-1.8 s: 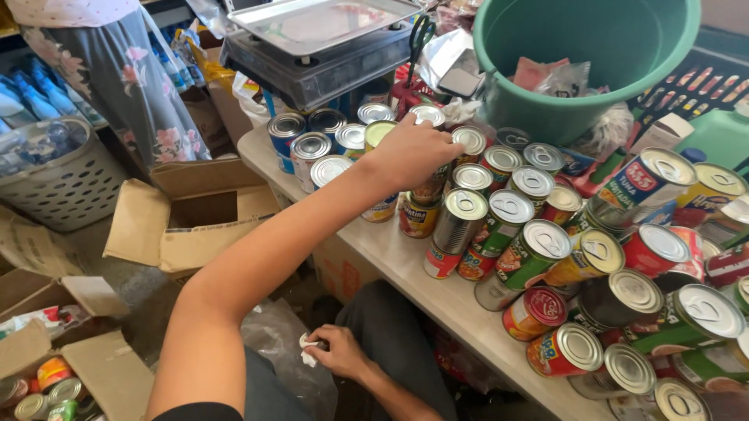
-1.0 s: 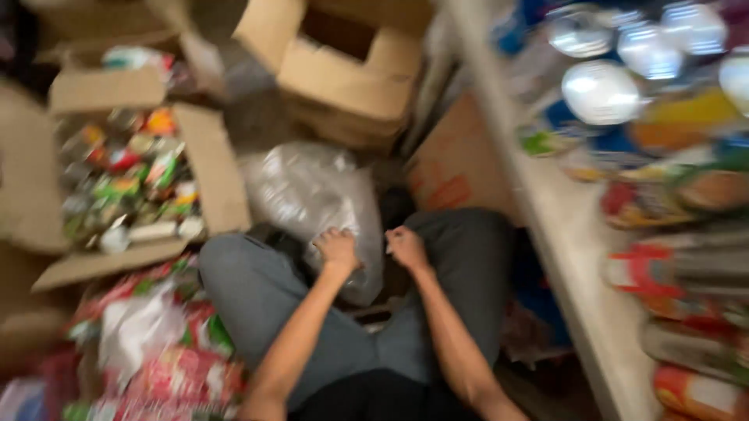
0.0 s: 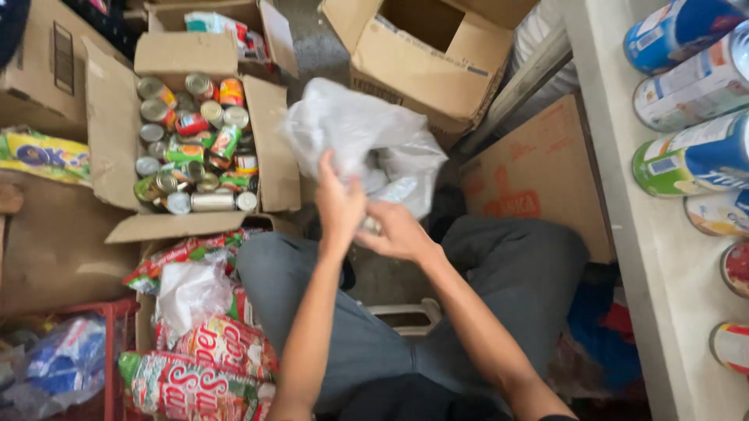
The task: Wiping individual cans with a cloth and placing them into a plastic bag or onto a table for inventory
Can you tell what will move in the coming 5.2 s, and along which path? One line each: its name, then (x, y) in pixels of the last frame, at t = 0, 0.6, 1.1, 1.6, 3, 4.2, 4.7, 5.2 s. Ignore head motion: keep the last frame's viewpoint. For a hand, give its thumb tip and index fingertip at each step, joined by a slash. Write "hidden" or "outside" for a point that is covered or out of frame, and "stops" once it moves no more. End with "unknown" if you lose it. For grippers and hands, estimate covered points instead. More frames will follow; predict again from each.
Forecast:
white wiping cloth: (370, 225) (442, 174) (484, 180) (487, 171) (492, 159) (415, 160) (415, 160) (412, 149)
translucent plastic bag: (365, 146) (353, 171) (382, 191) (382, 194) (393, 195) (413, 217) stops
left hand: (356, 181)/(332, 152) (311, 194)/(271, 178) (409, 192)/(409, 175) (425, 175)/(423, 177) (422, 185)/(412, 180) (389, 129)/(409, 131) (383, 126)/(412, 124) (382, 130)/(408, 131)
right hand: (355, 237)/(361, 218) (431, 169)/(432, 173) (470, 176)/(471, 180) (473, 169)/(475, 169) (479, 155)/(486, 150) (404, 185)/(407, 159) (383, 207)/(405, 165) (391, 189)/(416, 142)

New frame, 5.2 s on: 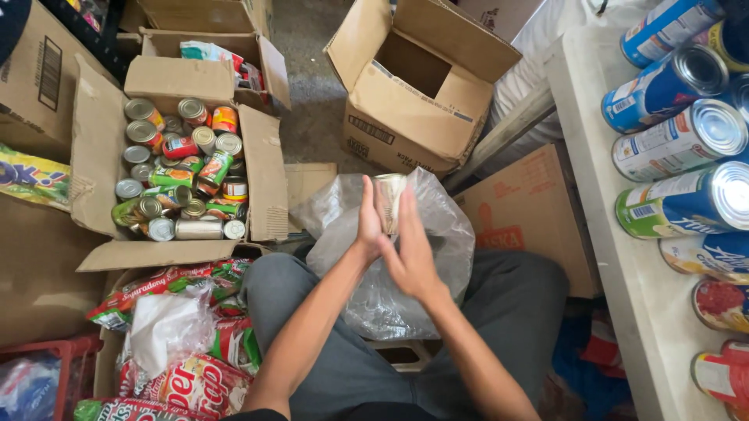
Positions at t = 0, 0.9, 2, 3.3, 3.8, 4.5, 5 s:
white wiping cloth: (398, 199) (401, 195) (392, 203) (435, 215) (435, 207) (460, 254) (450, 253)
unlabeled silver can: (389, 201) (395, 197) (388, 193) (426, 218) (424, 222) (435, 243) (431, 240)
left hand: (365, 178)/(387, 177) (393, 179)/(404, 188) (382, 172)/(388, 182) (414, 197)/(421, 209) (419, 204)/(423, 217) (445, 263)/(435, 229) (432, 250)/(436, 227)
right hand: (377, 237)/(401, 192) (380, 221)/(415, 178) (399, 225)/(399, 199) (425, 211)/(439, 197) (433, 211)/(433, 197) (454, 242)/(450, 235) (450, 238)/(452, 232)

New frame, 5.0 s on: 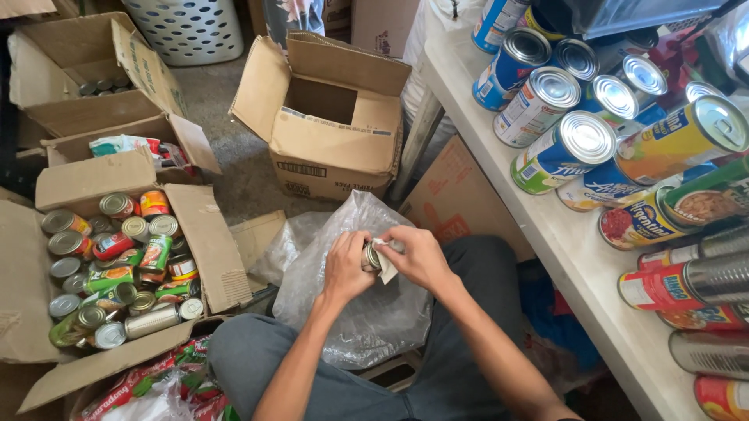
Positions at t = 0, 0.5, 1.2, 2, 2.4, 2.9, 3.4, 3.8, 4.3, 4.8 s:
white wiping cloth: (385, 263) (380, 261) (379, 280) (371, 279) (377, 274) (384, 232) (333, 252) (358, 232) (379, 224) (393, 226)
unlabeled silver can: (370, 256) (366, 256) (363, 251) (360, 250) (360, 250) (331, 238) (327, 230) (342, 213) (370, 209) (368, 216)
left hand: (375, 265)/(370, 243) (369, 260)/(368, 239) (362, 249)/(361, 235) (364, 252)/(357, 236) (363, 258)/(357, 238) (310, 207)/(333, 220) (301, 210)/(318, 211) (331, 193)/(339, 198) (362, 191)/(368, 199) (362, 198)/(366, 207)
right hand: (381, 250)/(381, 244) (379, 250)/(381, 241) (376, 258)/(381, 257) (367, 264)/(369, 258) (369, 260)/(369, 253) (390, 218)/(394, 211) (336, 250)/(334, 244) (360, 227)/(361, 224) (377, 226)/(377, 226) (392, 226)/(392, 224)

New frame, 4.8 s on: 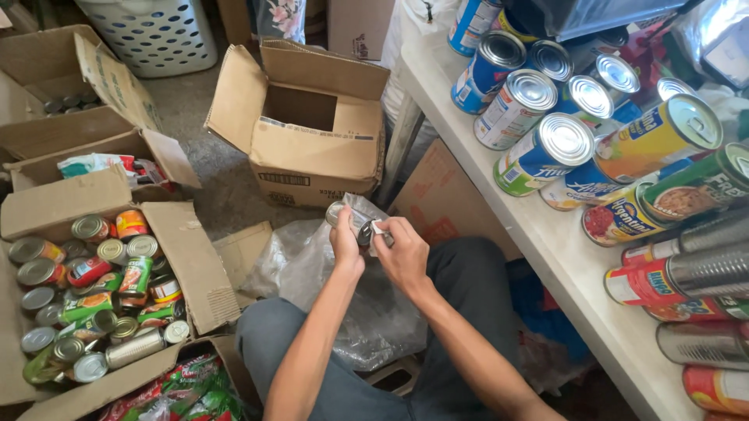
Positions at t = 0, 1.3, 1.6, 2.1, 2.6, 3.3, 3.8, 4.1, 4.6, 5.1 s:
white wiping cloth: (379, 232) (369, 256) (366, 246) (370, 235) (363, 242) (365, 267) (359, 252) (367, 244) (390, 248) (382, 272)
unlabeled silver can: (353, 223) (342, 236) (339, 236) (334, 231) (360, 254) (357, 249) (349, 245) (361, 246) (375, 250) (367, 268)
left hand: (346, 206)/(351, 214) (325, 210)/(339, 214) (322, 212)/(332, 217) (325, 226)/(330, 218) (364, 230)/(366, 234) (353, 227)/(354, 237) (356, 225)/(352, 232) (358, 231)/(363, 239) (386, 247)/(379, 233) (364, 255)/(389, 256)
right hand: (378, 232)/(378, 230) (380, 245)/(380, 241) (371, 237)/(373, 233) (378, 230)/(378, 226) (366, 232)/(367, 227) (369, 279)/(366, 271) (363, 276)/(360, 249) (356, 269)/(371, 227) (371, 264)/(388, 228) (360, 281)/(364, 273)

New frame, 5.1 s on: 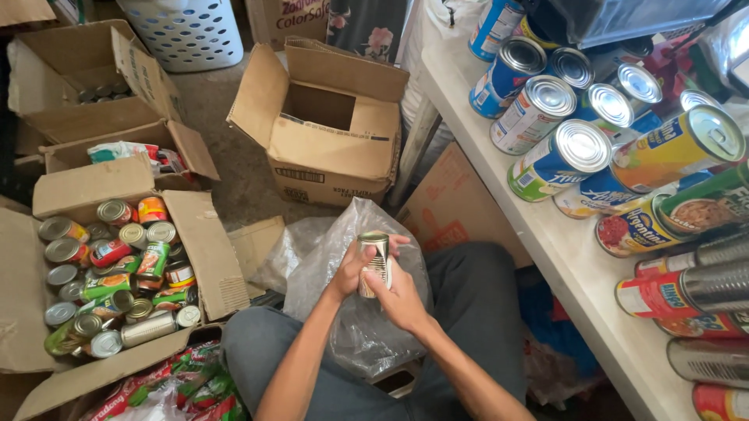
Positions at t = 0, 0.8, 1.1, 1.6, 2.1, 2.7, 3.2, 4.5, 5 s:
white wiping cloth: (389, 269) hidden hidden (410, 230) (390, 242) (407, 242) (357, 235) (463, 305) (462, 284)
unlabeled silver can: (373, 263) (390, 263) (395, 261) (395, 249) (380, 247) (368, 231) (341, 224) (426, 245) outside
left hand: (372, 249)/(396, 252) (386, 268)/(384, 215) (387, 258)/(396, 250) (412, 261)/(398, 271) (398, 264)/(383, 242) (397, 243)/(369, 228) (338, 213)/(365, 215) (426, 267)/(410, 232) outside
right hand: (366, 276)/(370, 269) (369, 279)/(382, 255) (373, 280)/(377, 239) (428, 212)/(414, 231) (396, 261)/(378, 246) (417, 225)/(412, 215) (358, 246)/(360, 238) (463, 300)/(468, 294) (465, 280)/(468, 275)

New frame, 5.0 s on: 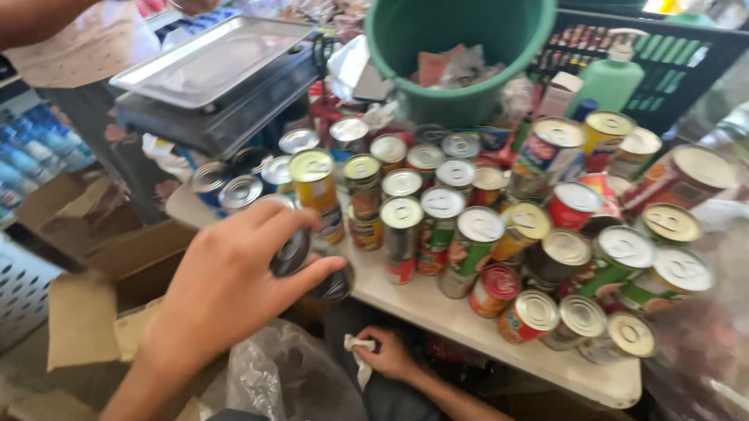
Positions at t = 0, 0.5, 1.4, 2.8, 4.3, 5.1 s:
white wiping cloth: (359, 355) (364, 366) (364, 362) (371, 368) hidden hidden
translucent plastic bag: (287, 374) (287, 374) (287, 374) (287, 374) outside (156, 411)
unlabeled silver can: (307, 260) (541, 184) (426, 127) (443, 142) hidden hidden
left hand: (336, 264)/(315, 224) (526, 211)/(562, 169) (427, 134)/(445, 102) (323, 228)/(313, 210) outside (204, 419)/(197, 415)
right hand: (359, 351)/(360, 344) (363, 362)/(364, 354) (362, 357)/(364, 352) (369, 365)/(371, 360) (294, 409)/(299, 397) outside

